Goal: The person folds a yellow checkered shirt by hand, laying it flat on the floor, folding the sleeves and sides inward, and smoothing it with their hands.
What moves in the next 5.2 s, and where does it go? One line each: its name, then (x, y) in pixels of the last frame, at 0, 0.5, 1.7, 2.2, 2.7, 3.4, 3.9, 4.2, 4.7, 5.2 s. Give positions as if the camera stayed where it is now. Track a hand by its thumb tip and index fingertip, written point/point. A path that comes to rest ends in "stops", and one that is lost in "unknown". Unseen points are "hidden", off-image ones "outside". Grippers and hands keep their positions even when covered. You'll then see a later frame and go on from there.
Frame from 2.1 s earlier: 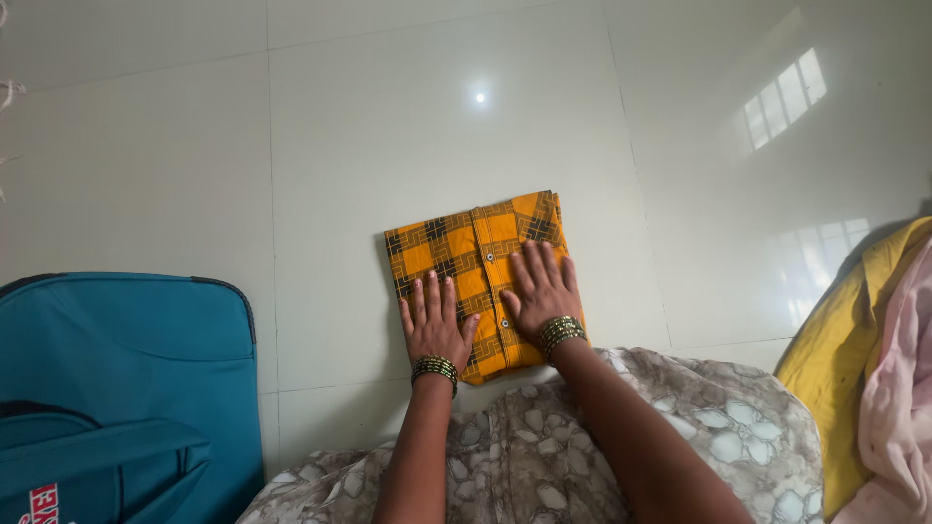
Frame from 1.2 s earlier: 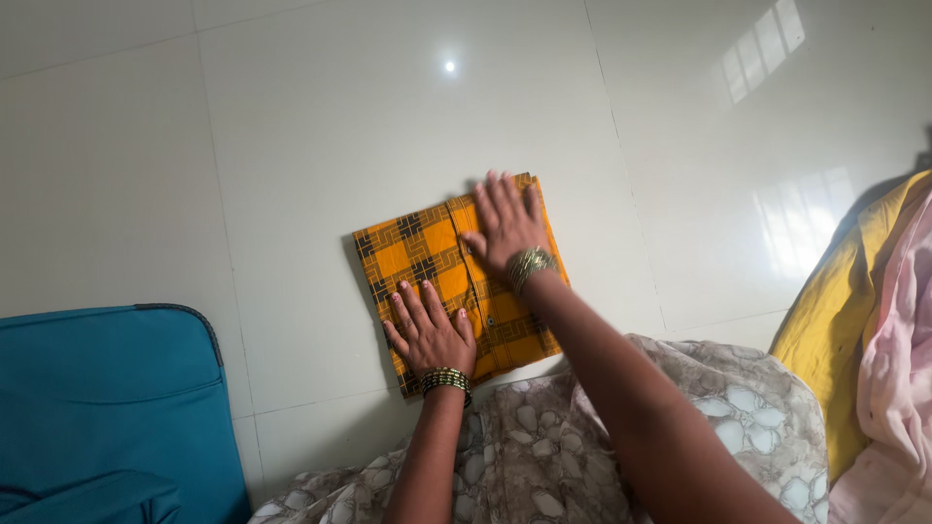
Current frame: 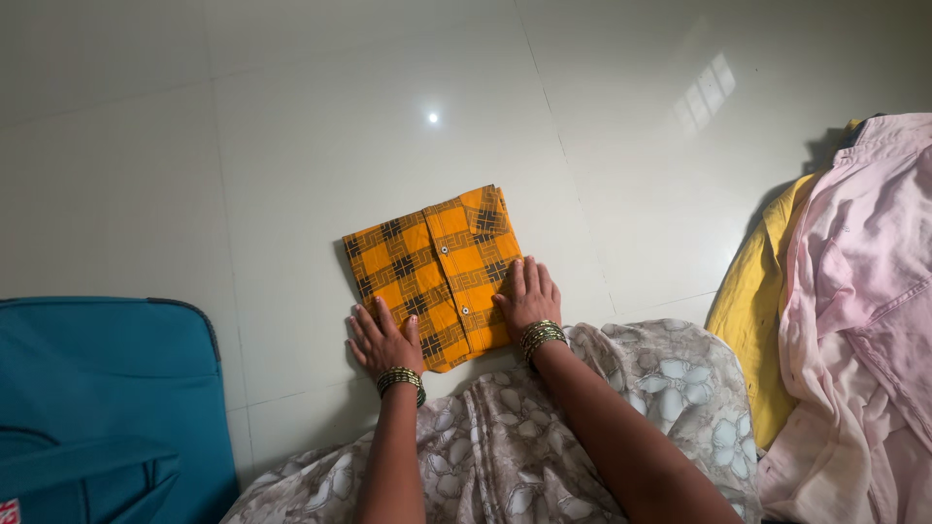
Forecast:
yellow checkered shirt: (440, 277) (436, 285) (417, 372) (445, 317) (439, 302) (434, 290) stops
left hand: (413, 317)/(376, 297) (461, 392)/(425, 324) (370, 360)/(372, 356) (404, 340)/(394, 327) (411, 308)/(412, 290) (422, 278)/(414, 279) (417, 283)/(415, 274) (420, 281)/(419, 278) (429, 296)/(433, 278) (435, 289)/(433, 277)
right hand: (493, 292)/(516, 253) (494, 301)/(507, 294) (507, 331)/(496, 316) (518, 278)/(531, 253) (451, 298)/(422, 270) (447, 287)/(437, 280) (445, 302)/(435, 282) (439, 307)/(429, 285) (449, 294)/(442, 274) (446, 260)/(454, 233)

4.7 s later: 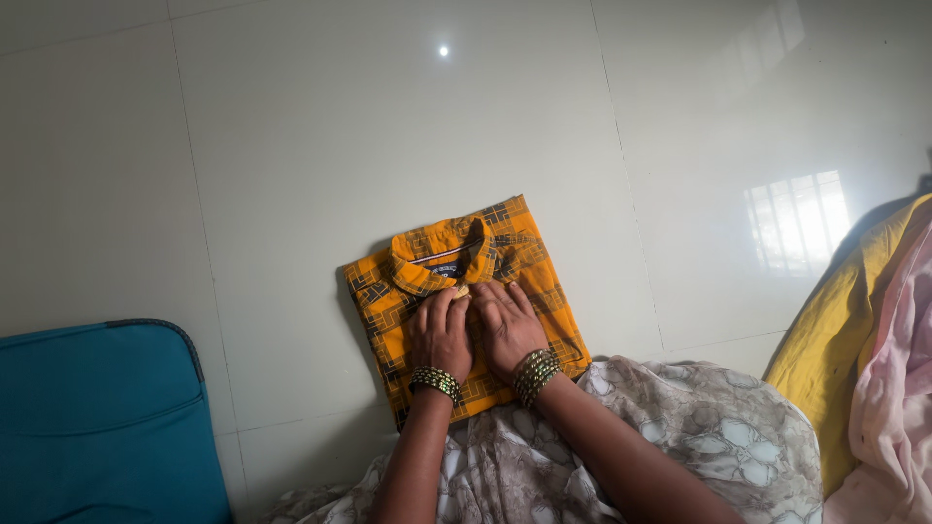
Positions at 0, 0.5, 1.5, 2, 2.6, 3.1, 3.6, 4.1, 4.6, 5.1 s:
left hand: (461, 317)/(467, 297) (468, 311)/(467, 297) (480, 312)/(460, 303) (475, 308)/(462, 301) (472, 309)/(460, 297) (448, 312)/(413, 284) (444, 314)/(413, 284) (463, 331)/(436, 295) (398, 275)/(362, 244) (480, 363)/(457, 322)
right hand: (484, 317)/(477, 291) (483, 276)/(493, 241) (496, 352)/(499, 306) (478, 348)/(480, 302) (481, 268)/(496, 225) (478, 298)/(482, 252) stops

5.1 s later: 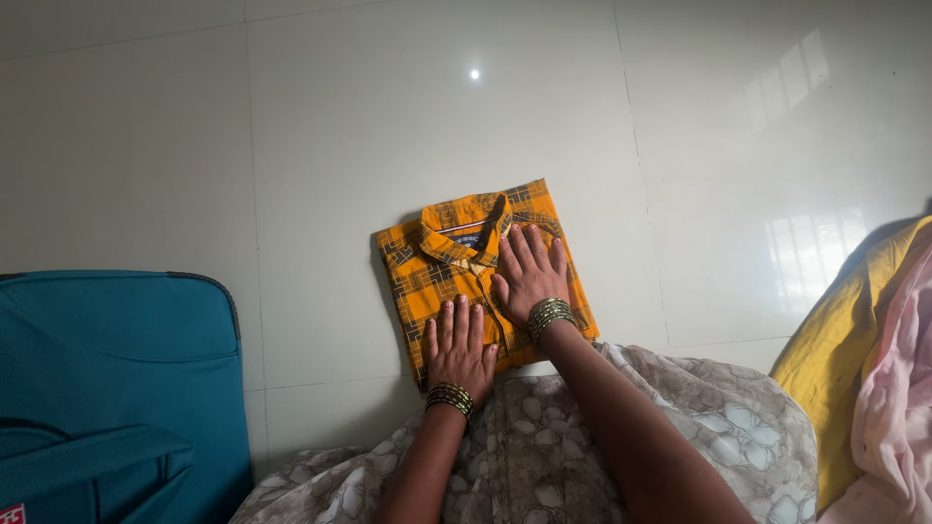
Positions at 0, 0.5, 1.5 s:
left hand: (493, 342)/(474, 302) (464, 300)/(437, 263) (450, 273)/(411, 240)

